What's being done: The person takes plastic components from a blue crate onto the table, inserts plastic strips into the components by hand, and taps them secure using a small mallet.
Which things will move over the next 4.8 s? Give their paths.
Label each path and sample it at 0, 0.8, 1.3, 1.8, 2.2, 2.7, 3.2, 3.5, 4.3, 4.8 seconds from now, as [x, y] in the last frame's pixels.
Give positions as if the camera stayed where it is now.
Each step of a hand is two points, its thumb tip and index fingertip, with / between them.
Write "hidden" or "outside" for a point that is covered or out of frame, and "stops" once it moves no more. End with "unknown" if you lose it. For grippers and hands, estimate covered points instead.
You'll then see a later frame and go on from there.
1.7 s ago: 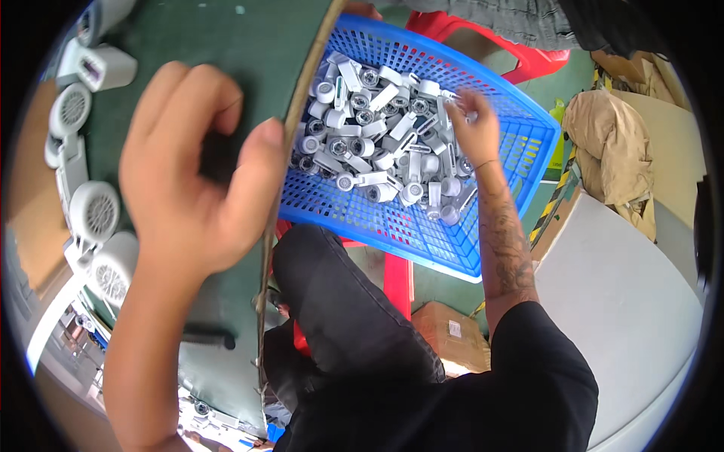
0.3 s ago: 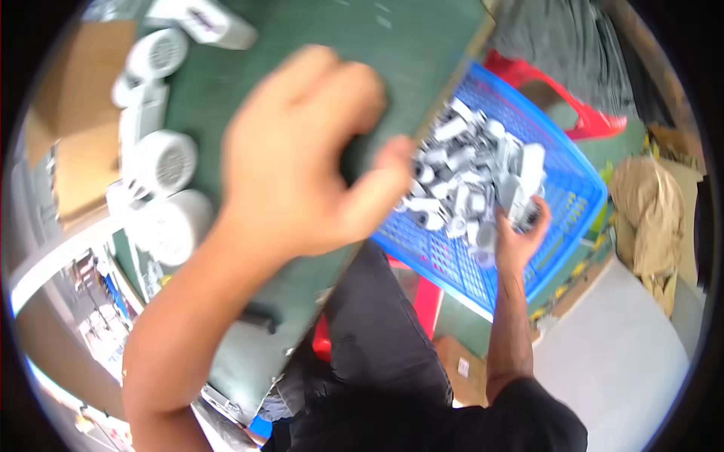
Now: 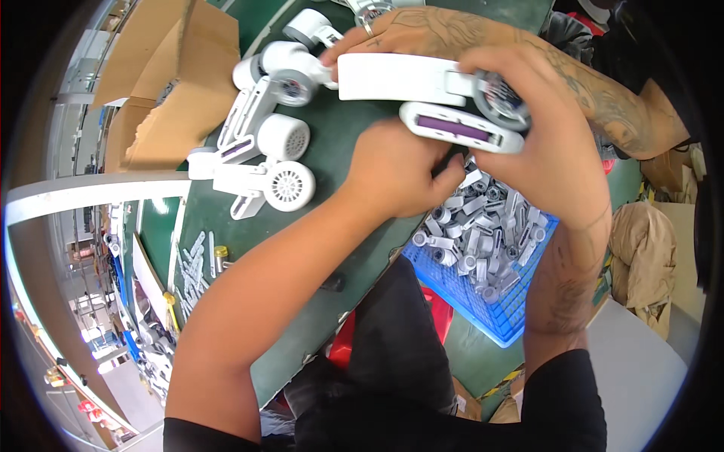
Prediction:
bunch of white plastic fan bodies: [436, 99] hidden hidden hidden [367, 106] stops
bunch of white plastic fan bodies: hidden hidden [480, 232] [503, 246] [569, 109] outside hidden hidden hidden hidden
white plastic fan body: hidden hidden hidden hidden hidden hidden hidden hidden [484, 226] [489, 254]
left hand: [457, 163]/[438, 158] [432, 156]/[406, 167] [414, 163]/[381, 160] [441, 182]/[413, 180] [457, 170]/[433, 171] [460, 167]/[436, 168] [429, 156]/[399, 164] [384, 162]/[359, 149] [421, 200]/[459, 158] [456, 170]/[432, 168]
right hand: [498, 127]/[488, 61] [490, 254]/[511, 246] [458, 246]/[483, 230] [489, 254]/[504, 243] [549, 153]/[556, 98] outside [463, 266]/[486, 246] [464, 242]/[476, 212] [477, 230]/[464, 220] [480, 265]/[484, 249]

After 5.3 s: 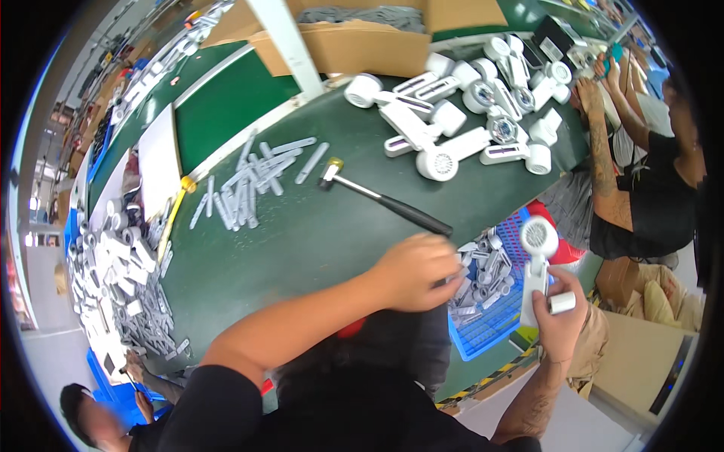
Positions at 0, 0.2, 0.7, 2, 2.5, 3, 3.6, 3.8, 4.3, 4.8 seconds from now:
small black-handled mallet: [379, 199] [379, 199] [379, 199] [385, 186] [372, 186] [359, 186] [369, 214] [364, 213] [365, 217] [274, 231]
white plastic fan body: [561, 303] [450, 206] [363, 124] [279, 264] stops
white plastic fan body: [536, 266] [394, 177] [343, 135] stops
grey plastic strip: [312, 163] [312, 163] [312, 163] [312, 163] [312, 163] [312, 163] [314, 162] [332, 160] [308, 192] [241, 269]
left hand: [456, 279]/[449, 275] [297, 275]/[289, 281] [244, 274]/[244, 287] [483, 311]/[153, 8] [213, 435]/[183, 443] unknown
right hand: [534, 295]/[546, 273] [427, 220]/[428, 182] [287, 170]/[291, 139] [416, 201]/[422, 196] [408, 211]/[413, 202] [399, 201]/[406, 193] [403, 212]/[415, 215] [400, 214]/[413, 218] [400, 216]/[410, 215] [294, 261]/[308, 227]

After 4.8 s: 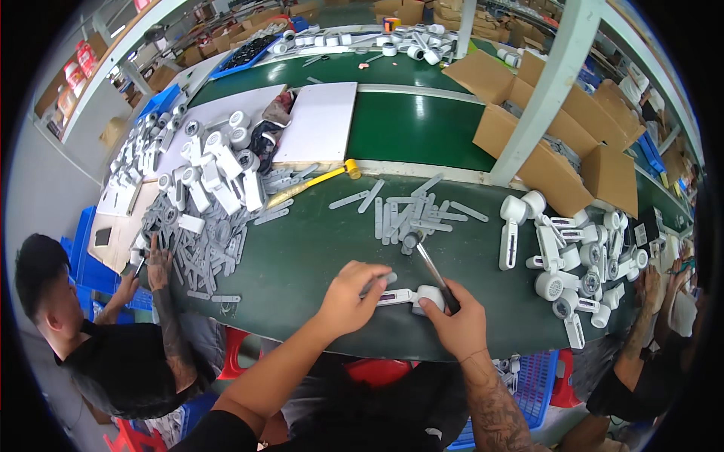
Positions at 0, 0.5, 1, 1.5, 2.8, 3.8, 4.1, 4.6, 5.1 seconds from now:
small black-handled mallet: [432, 269] [441, 268] [436, 269] [434, 268] [404, 255] [439, 315] [439, 313] [423, 319] [387, 320]
grey plastic strip: [382, 281] [368, 316] [365, 318] [346, 276] [388, 292] [389, 295] [387, 292] [383, 301] [393, 299]
left hand: [385, 283]/[388, 270] [366, 323]/[372, 302] [365, 323]/[370, 301] [351, 277]/[355, 267] [392, 293]/[397, 285] [398, 300]/[397, 291] [398, 299]/[397, 282] [385, 313]/[377, 300] [379, 308]/[374, 281]
right hand: [422, 301]/[443, 280] [427, 302]/[443, 289] [425, 303]/[444, 289] [425, 298]/[443, 286] [413, 284]/[423, 271] [455, 354]/[462, 326] [457, 349]/[461, 321] [440, 357]/[444, 328] [413, 355]/[411, 326]

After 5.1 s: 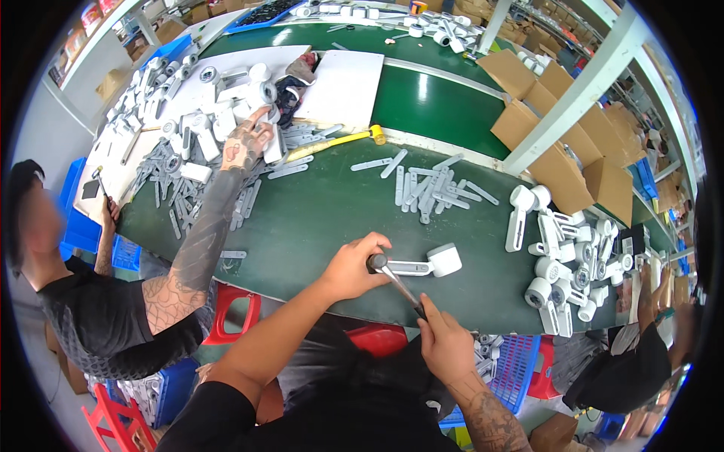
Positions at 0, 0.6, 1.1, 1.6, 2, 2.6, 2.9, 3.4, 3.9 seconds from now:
small black-handled mallet: [400, 287] [556, 295] [560, 302] [479, 281] [512, 283] [498, 287] [486, 282] [460, 294] [455, 294]
white plastic fan body: [421, 266] [278, 200] [264, 197] stops
white plastic fan body: [544, 305] [544, 305] [517, 291] [475, 270] [437, 243] [422, 227] stops
white plastic fan body: [562, 311] [562, 311] [553, 310] [473, 293] [434, 274] [428, 272] [438, 272] [434, 274] [425, 275]
grey plastic strip: [405, 268] [278, 216] [266, 212] stops
grey plastic strip: [371, 164] [371, 164] [371, 164] [371, 164] [371, 164] [399, 208] [424, 269] [415, 272] [406, 277]
left hand: [390, 276]/[389, 248] [295, 240]/[283, 214] [509, 336]/[513, 312] [454, 317]/[457, 287] [412, 275]/[411, 261] [395, 217]/[404, 201] [424, 278]/[431, 269] [422, 279]/[422, 267] [400, 286]/[396, 270]
right hand: [423, 324]/[424, 294] [543, 319]/[549, 318] [556, 323]/[562, 320] [456, 312]/[460, 309] [484, 315]/[489, 313] [478, 317]/[483, 318] [471, 311]/[475, 310] [468, 333]/[477, 304] [467, 335]/[473, 305]

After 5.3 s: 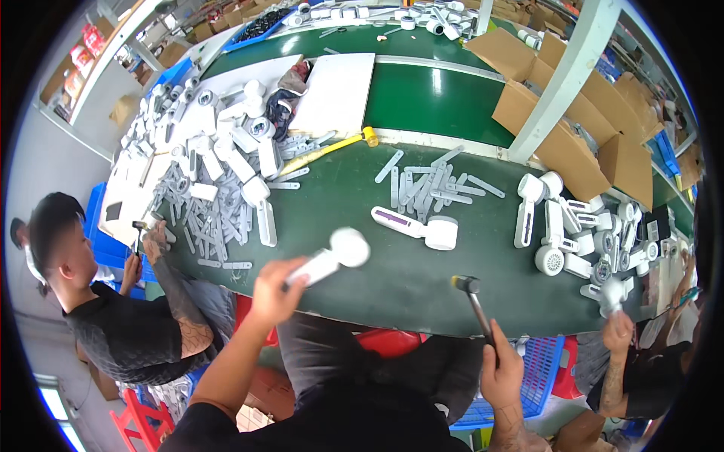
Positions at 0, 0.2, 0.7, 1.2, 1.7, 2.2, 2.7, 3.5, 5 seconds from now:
small black-handled mallet: [478, 311] [483, 321] [381, 286] [367, 286] [457, 318] [481, 327] [479, 314] [486, 317] [501, 293]
white plastic fan body: [328, 260] [273, 215] [351, 251] [337, 246] [275, 211] stops
grey plastic strip: [311, 270] [263, 232] [331, 267] [320, 262] hidden hidden hidden hidden hidden
grey plastic strip: [389, 166] [389, 166] [389, 166] [389, 166] [386, 167] [255, 136] hidden hidden hidden
grey plastic strip: hidden hidden hidden hidden [443, 156] [443, 156] [443, 156] [448, 155] [235, 141]
left hand: [306, 276]/[303, 261] [257, 231]/[261, 227] [336, 277]/[327, 267] [326, 273]/[317, 253] [376, 162]/[371, 159] [266, 134]/[262, 129] [386, 178]/[373, 178] [431, 150]/[422, 148] [251, 144]/[239, 141]
right hand: [487, 346]/[495, 320] [488, 353]/[494, 329] [417, 326]/[412, 292] [404, 322]/[392, 290] [467, 357]/[473, 330] [486, 360]/[494, 336] [488, 349]/[494, 325] [495, 349]/[501, 325] [508, 325]/[513, 303]

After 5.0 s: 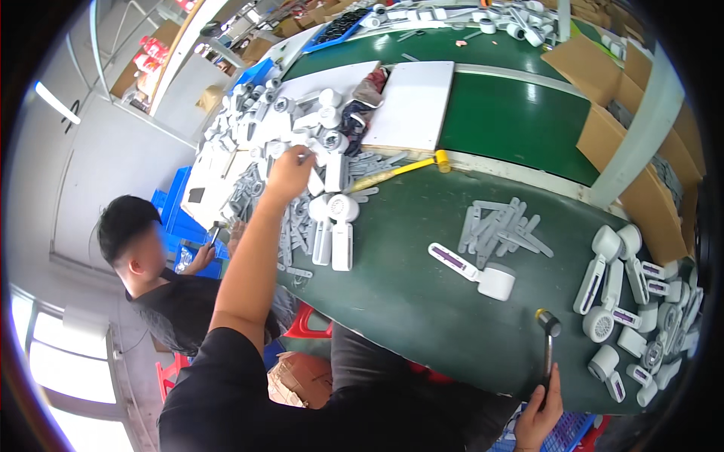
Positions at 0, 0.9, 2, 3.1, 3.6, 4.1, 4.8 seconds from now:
small black-handled mallet: [549, 353] [525, 353] [517, 236] [510, 270] [518, 307] [503, 311] [456, 314]
white plastic fan body: [473, 272] [473, 272] [480, 277] [480, 286] [482, 286] [477, 294] [480, 292]
grey plastic strip: hidden [513, 219] [459, 267] [457, 279] [462, 279] [460, 292] [467, 291]
left hand: [325, 157]/[314, 152] [510, 233]/[511, 226] [462, 271]/[468, 264] [467, 285]/[469, 278] [470, 287]/[468, 281] [454, 304]/[453, 288] [457, 304]/[453, 265]
right hand: [543, 389]/[557, 367] [520, 387]/[532, 366] [489, 276]/[514, 266] [507, 318]/[521, 289] [503, 360]/[517, 327] [498, 367]/[507, 333] [466, 361]/[468, 327]

